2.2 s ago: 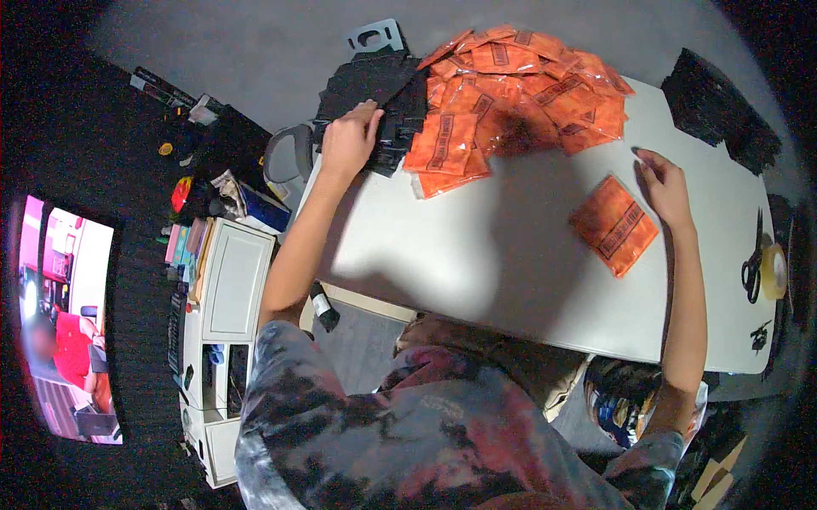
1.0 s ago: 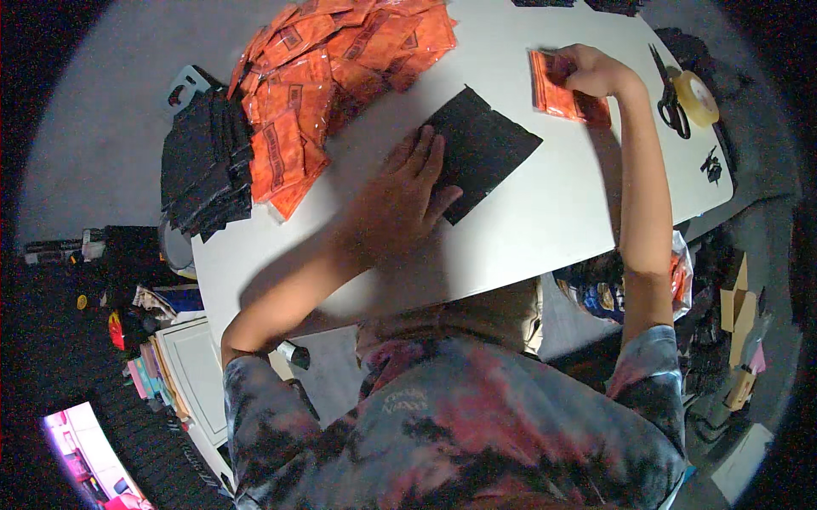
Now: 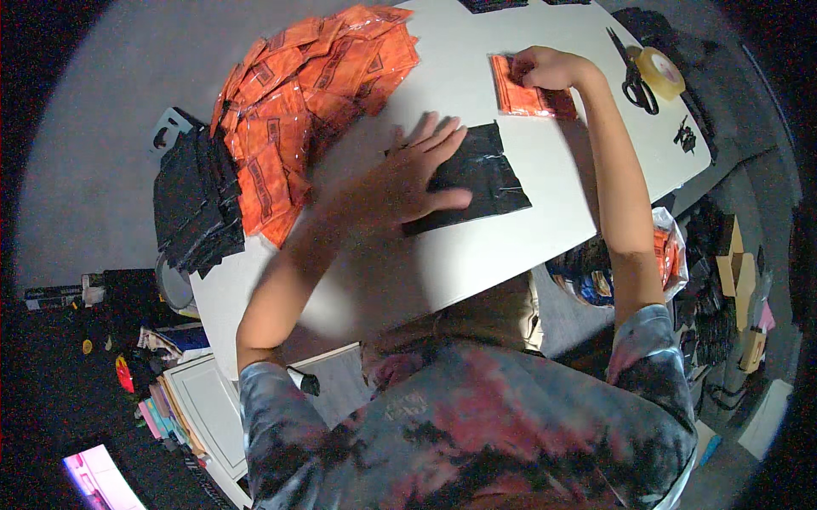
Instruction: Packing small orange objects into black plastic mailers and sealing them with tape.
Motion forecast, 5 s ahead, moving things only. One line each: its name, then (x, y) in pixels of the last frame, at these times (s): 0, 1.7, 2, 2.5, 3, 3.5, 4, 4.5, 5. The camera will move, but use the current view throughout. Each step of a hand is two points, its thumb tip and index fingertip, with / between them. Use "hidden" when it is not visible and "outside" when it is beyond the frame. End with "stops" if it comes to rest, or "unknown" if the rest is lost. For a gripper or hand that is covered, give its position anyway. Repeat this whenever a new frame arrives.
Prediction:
black plastic mailer: (462, 177) (506, 192) (499, 198) (509, 199) (535, 199) (468, 195) (422, 179) (411, 185) (398, 179)
orange packet in clear wrap: (530, 88) (492, 81) (492, 81) (492, 81) (492, 81) (492, 81) (492, 81) (486, 80) (511, 161)
black scissors: (633, 75) (637, 80) (652, 128) (570, 311) (562, 311) (629, 165) (611, 98) stops
left hand: (456, 209)/(464, 138) (529, 226)/(524, 156) (521, 233)/(519, 160) (530, 236)/(546, 168) (528, 212)/(555, 181) (461, 216)/(472, 175) (429, 184)/(431, 147) (422, 199)/(435, 174) (483, 239)/(498, 191)
right hand: (529, 85)/(517, 77) (640, 90)/(636, 78) (655, 142)/(645, 133) (568, 367)/(542, 351) (554, 365)/(533, 346) (627, 216)/(638, 209) (629, 130)/(633, 119) (512, 112)/(513, 89) (526, 221)/(540, 191)

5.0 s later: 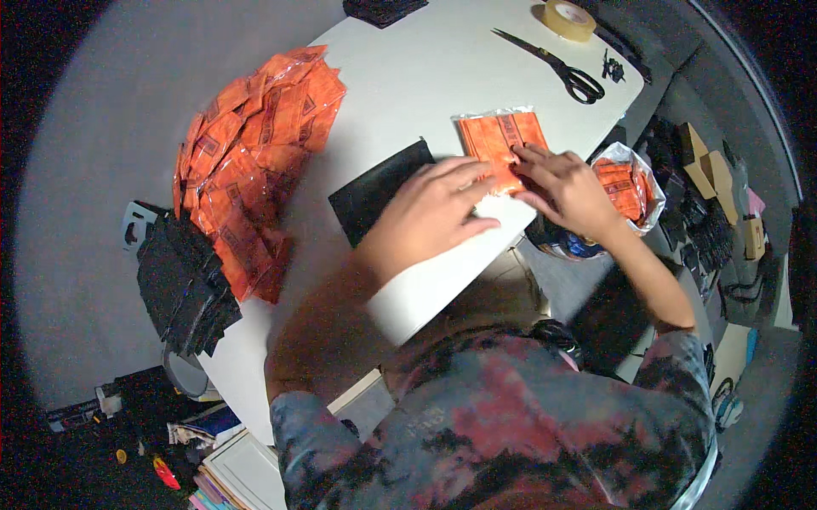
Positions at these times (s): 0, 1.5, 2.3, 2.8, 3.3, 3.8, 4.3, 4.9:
black plastic mailer: (389, 198) (389, 198) (412, 217) (413, 211) (406, 214) (406, 213) (411, 232) (413, 239)
orange packet in clear wrap: (503, 148) (548, 161) (544, 137) (530, 147) (491, 156) (485, 176) (487, 178) (468, 170)
left hand: (492, 228)/(490, 180) (533, 155)/(517, 118) (444, 181)/(451, 167) (436, 177)/(436, 169) (427, 169)/(426, 166) (420, 159)/(420, 156) (449, 174)/(446, 166) (457, 166)/(453, 152)
right hand: (521, 200)/(524, 169) (564, 164)/(562, 161) (569, 148)/(575, 118) (559, 159)/(559, 140) (524, 158)/(524, 141) (520, 174)/(517, 153) (506, 178)/(503, 155) (468, 181)/(457, 155)

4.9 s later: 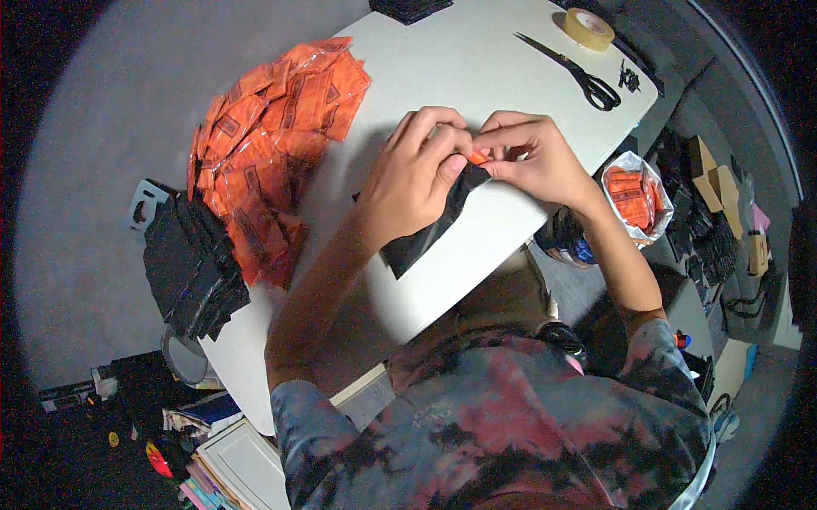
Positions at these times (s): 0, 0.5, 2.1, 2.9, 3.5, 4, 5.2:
black plastic mailer: (424, 223) (409, 217) (433, 124) (425, 135) (421, 66) (428, 94) (448, 176)
orange packet in clear wrap: (479, 158) (464, 170) (415, 88) (408, 102) (412, 94) (415, 86) hidden
left hand: (467, 159)/(464, 146) (429, 160)/(424, 171) (437, 125)/(410, 94) (424, 114)/(409, 104) (442, 137)/(394, 86) (444, 142)/(388, 73) (421, 150)/(399, 119)
right hand: (478, 175)/(468, 150) (482, 174)/(476, 157) (438, 108)/(439, 74) (431, 104)/(425, 91) (456, 40)/(447, 33) (454, 52)/(437, 46) (433, 192)/(432, 141)

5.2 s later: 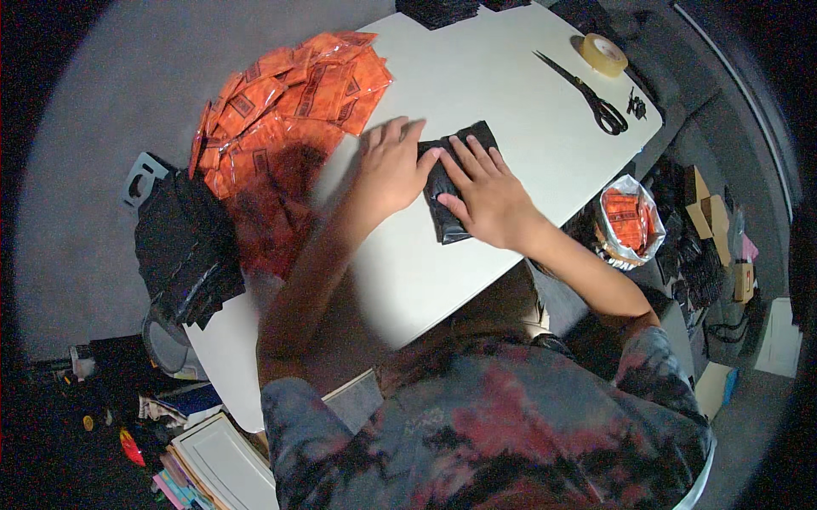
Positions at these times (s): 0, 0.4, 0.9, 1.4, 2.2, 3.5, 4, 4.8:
black plastic mailer: (460, 181) (451, 183) (453, 185) (454, 189) (453, 191) (461, 190) (461, 191) (454, 157)
left hand: (434, 153)/(415, 120) (428, 157)/(421, 134) (435, 163)/(420, 151) (429, 180)/(409, 162) (420, 176)/(402, 169) (454, 199)/(433, 182) (420, 174)/(404, 155) (415, 132)/(400, 144)
right hand: (443, 195)/(447, 145) (435, 205)/(454, 140) (457, 209)/(479, 147) (455, 216)/(474, 161) (445, 211)/(435, 164) (474, 196)/(469, 157) (471, 143)/(481, 132) (484, 114)/(510, 125)

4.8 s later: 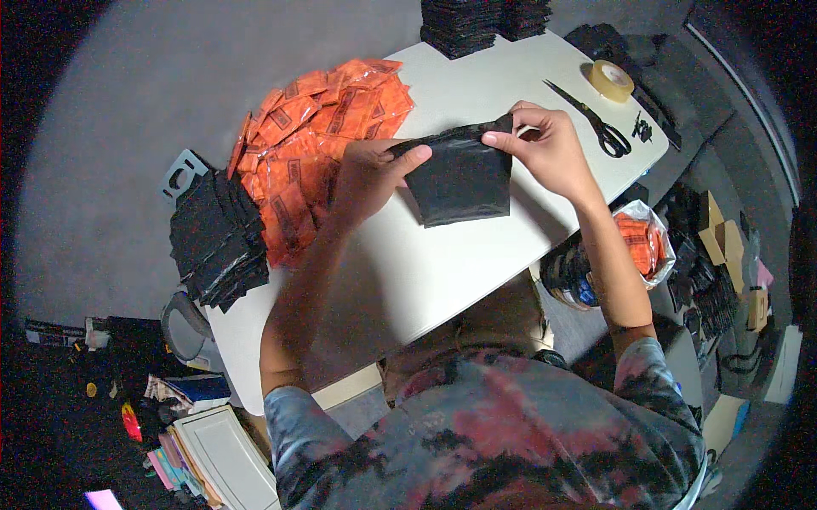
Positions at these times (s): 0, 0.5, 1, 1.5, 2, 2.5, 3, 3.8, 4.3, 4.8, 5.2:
black plastic mailer: (460, 175) (464, 151) (463, 222) (458, 215) (488, 165) (470, 196) (470, 193) (472, 186) (471, 183) (462, 182) (464, 184)
left hand: (427, 152)/(415, 163) (420, 146)/(408, 157) (440, 179)/(430, 183) (449, 164)/(437, 161) (462, 123)/(455, 124) (433, 242)/(436, 237) (437, 239)/(440, 230) (448, 220)/(449, 192) (447, 217)/(455, 192) (454, 210)/(446, 159) (455, 211)/(448, 159)
right hand: (485, 137)/(509, 147) (504, 139)/(516, 143) (504, 189)/(510, 186) (509, 192)/(509, 185) (541, 148)/(547, 150) (524, 237)/(519, 232) (518, 235)/(517, 226) (514, 218)/(518, 212) (517, 209)/(516, 184) (461, 207)/(458, 162) (462, 211)/(459, 163)

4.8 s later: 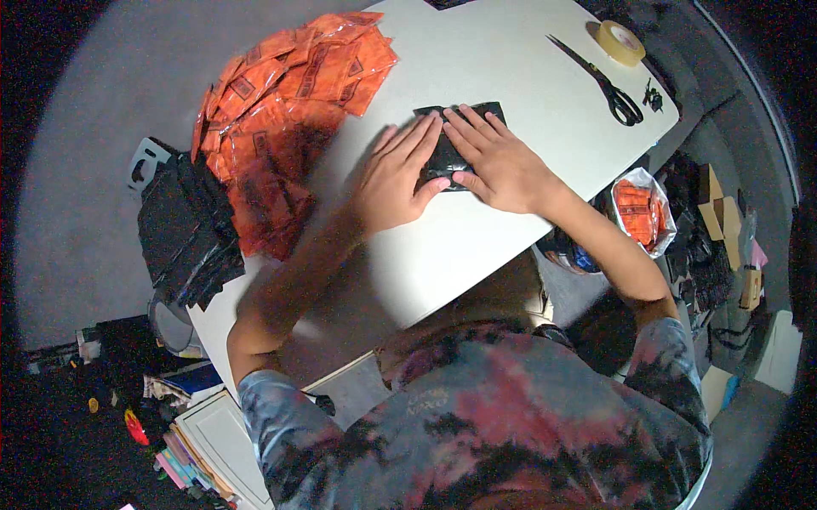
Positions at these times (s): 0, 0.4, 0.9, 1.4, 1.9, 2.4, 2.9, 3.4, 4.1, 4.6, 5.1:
black plastic mailer: (457, 147) (459, 148) (460, 149) (459, 150) (465, 149) (466, 146) (463, 146) (462, 145) (467, 141) (475, 134) (490, 130)
left hand: (448, 179)/(438, 121) (448, 179)/(440, 119) (446, 174)/(441, 122) (447, 175)/(441, 121) (445, 171)/(448, 125) (441, 168)/(452, 145) (440, 172)/(439, 159) (436, 173)/(434, 161) (448, 168)/(451, 155) (397, 346)/(405, 336) (300, 400)/(310, 387)

